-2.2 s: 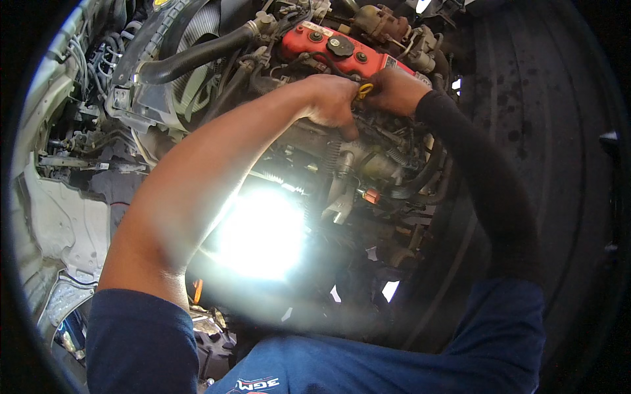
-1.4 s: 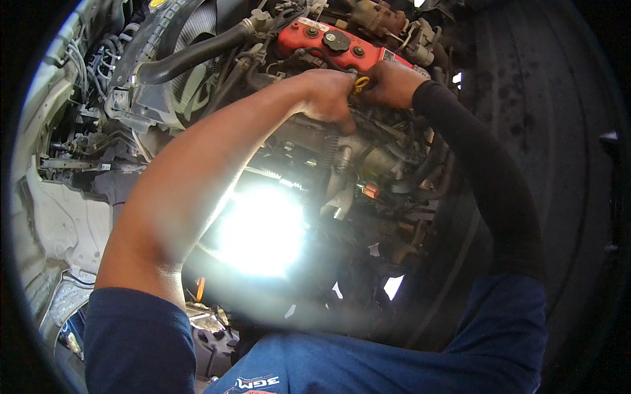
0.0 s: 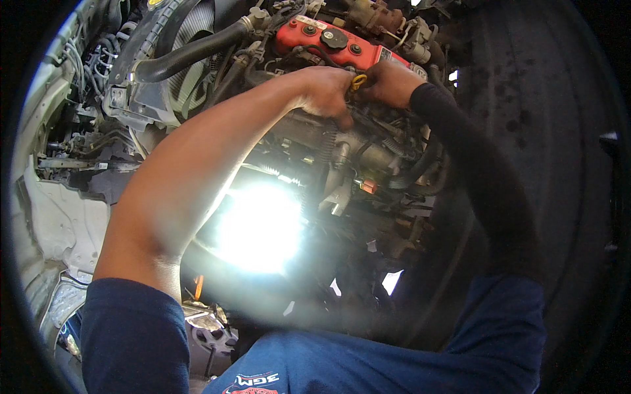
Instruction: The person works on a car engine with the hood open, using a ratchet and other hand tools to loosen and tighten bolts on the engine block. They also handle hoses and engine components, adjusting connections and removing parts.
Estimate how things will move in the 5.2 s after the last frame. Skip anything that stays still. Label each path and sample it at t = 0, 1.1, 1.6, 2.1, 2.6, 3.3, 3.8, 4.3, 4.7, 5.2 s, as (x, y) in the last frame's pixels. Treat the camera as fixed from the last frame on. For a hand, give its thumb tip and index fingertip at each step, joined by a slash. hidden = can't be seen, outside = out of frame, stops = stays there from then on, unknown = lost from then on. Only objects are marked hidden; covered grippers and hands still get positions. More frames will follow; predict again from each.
left hand: (342, 126)/(352, 98) (343, 128)/(352, 101) (343, 127)/(344, 104) (343, 126)/(334, 102) (343, 126)/(338, 105) (342, 123)/(338, 105) (344, 125)/(336, 105) (340, 126)/(333, 105) (342, 126)/(337, 107) (344, 125)/(338, 106)

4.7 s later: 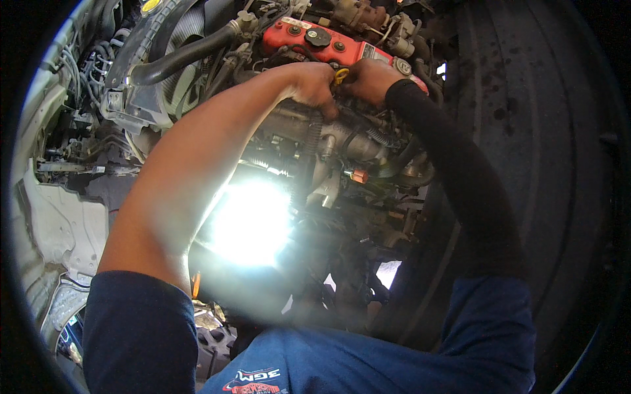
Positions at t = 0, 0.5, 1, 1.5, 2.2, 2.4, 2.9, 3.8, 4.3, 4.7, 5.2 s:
chrome ratchet with extension and socket: (203, 309) (203, 309) (203, 309) (203, 309) (203, 309) (203, 309) (203, 309) (203, 309) (190, 310) (199, 312) (194, 340)
left hand: (328, 120)/(323, 102) (330, 119)/(324, 102) (327, 118)/(325, 101) (327, 117)/(323, 101) (326, 120)/(322, 103) (327, 119)/(324, 100) (323, 116)/(326, 97) (186, 180)/(161, 148) (197, 306)/(184, 291) (206, 304)/(206, 297) (197, 336)/(193, 327)
right hand: (343, 89)/(352, 82) (342, 87)/(353, 79) (341, 88)/(351, 78) (343, 88)/(351, 78) (341, 90)/(349, 81) (339, 90)/(348, 82) (339, 88)/(350, 81) (398, 147)/(404, 137) (276, 324)/(277, 303) (220, 323)/(229, 301) (199, 344)/(198, 315)

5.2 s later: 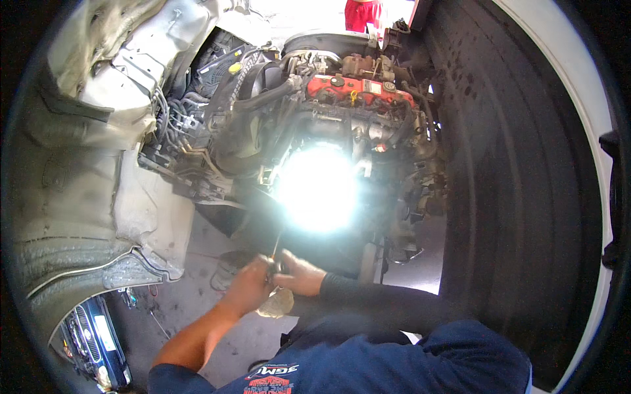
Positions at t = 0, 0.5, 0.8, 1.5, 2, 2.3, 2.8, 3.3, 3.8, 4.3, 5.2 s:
chrome ratchet with extension and socket: (271, 268) (373, 52) (343, 68) (328, 70) (345, 63) (346, 60) (350, 72) (342, 79) (348, 76) (361, 83) (321, 79)
left hand: (272, 277)/(270, 266) (372, 70)/(371, 63) (342, 84)/(340, 80) (336, 91)/(331, 82) (335, 92)/(336, 83) (338, 97)/(336, 89) (339, 102)/(337, 96) (337, 100)/(336, 98) (337, 99)/(336, 99) (339, 100)/(336, 99) (329, 95)/(316, 103)
right hand: (273, 278)/(276, 260) (363, 38)/(380, 30) (339, 56)/(350, 49) (328, 72)/(323, 58) (335, 55)/(332, 58) (339, 60)/(335, 55) (337, 80)/(326, 68) (332, 83)/(326, 73) (331, 85)/(334, 78) (318, 80)/(326, 84) (315, 70)/(314, 72)

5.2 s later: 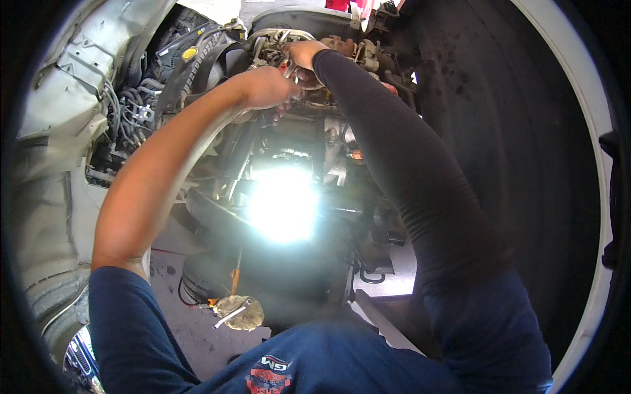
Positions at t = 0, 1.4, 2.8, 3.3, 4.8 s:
chrome ratchet with extension and socket: (290, 71) (355, 54) (376, 88) (376, 67) (378, 78)
left hand: (299, 95)/(283, 103) (363, 73)/(349, 55) (363, 89)/(354, 92) (375, 92)/(361, 86) (359, 83)/(361, 74)
right hand: (284, 57)/(283, 59) (360, 50)/(352, 45) (365, 104)/(366, 90) (367, 110)/(371, 95) (370, 119)/(368, 101)

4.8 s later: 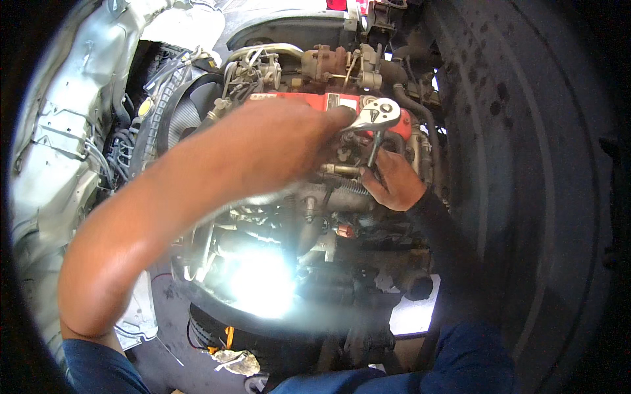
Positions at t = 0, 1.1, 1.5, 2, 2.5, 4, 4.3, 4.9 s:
chrome ratchet with extension and socket: (369, 117) (367, 108) (386, 99) (381, 118) hidden hidden hidden hidden
left hand: (323, 147)/(330, 124) (364, 127)/(362, 88) (377, 148)/(369, 130) (375, 142)/(376, 112) (370, 156)/(367, 142) (432, 199)/(419, 172) (436, 200)/(423, 174) (434, 153)/(415, 128)
right hand: (365, 175)/(363, 146) (357, 166)/(358, 159) (361, 170)/(363, 165) (361, 170)/(364, 163) (360, 167)/(364, 161) (373, 130)/(367, 126) (374, 128)/(370, 124) (368, 138)/(367, 121)

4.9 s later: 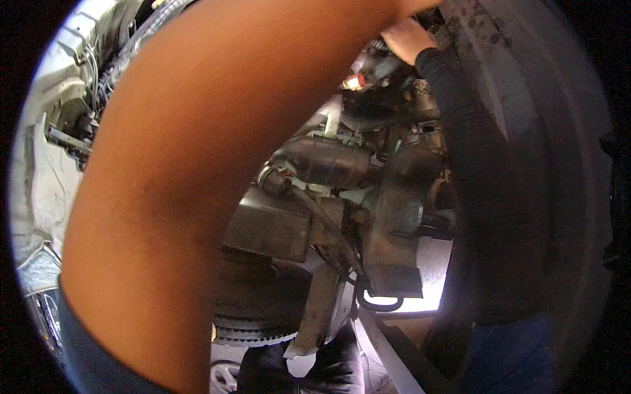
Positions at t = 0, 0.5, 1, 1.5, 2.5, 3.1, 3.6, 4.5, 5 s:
chrome ratchet with extension and socket: hidden (385, 12) outside outside (371, 11) outside outside outside outside
right hand: (378, 28)/(376, 18) (367, 25)/(375, 36) (362, 29)/(369, 34) (360, 33)/(363, 38) (358, 31)/(361, 34) (362, 29)/(368, 37) (367, 31)/(374, 41) (345, 3)/(356, 10) (326, 11)/(339, 19)

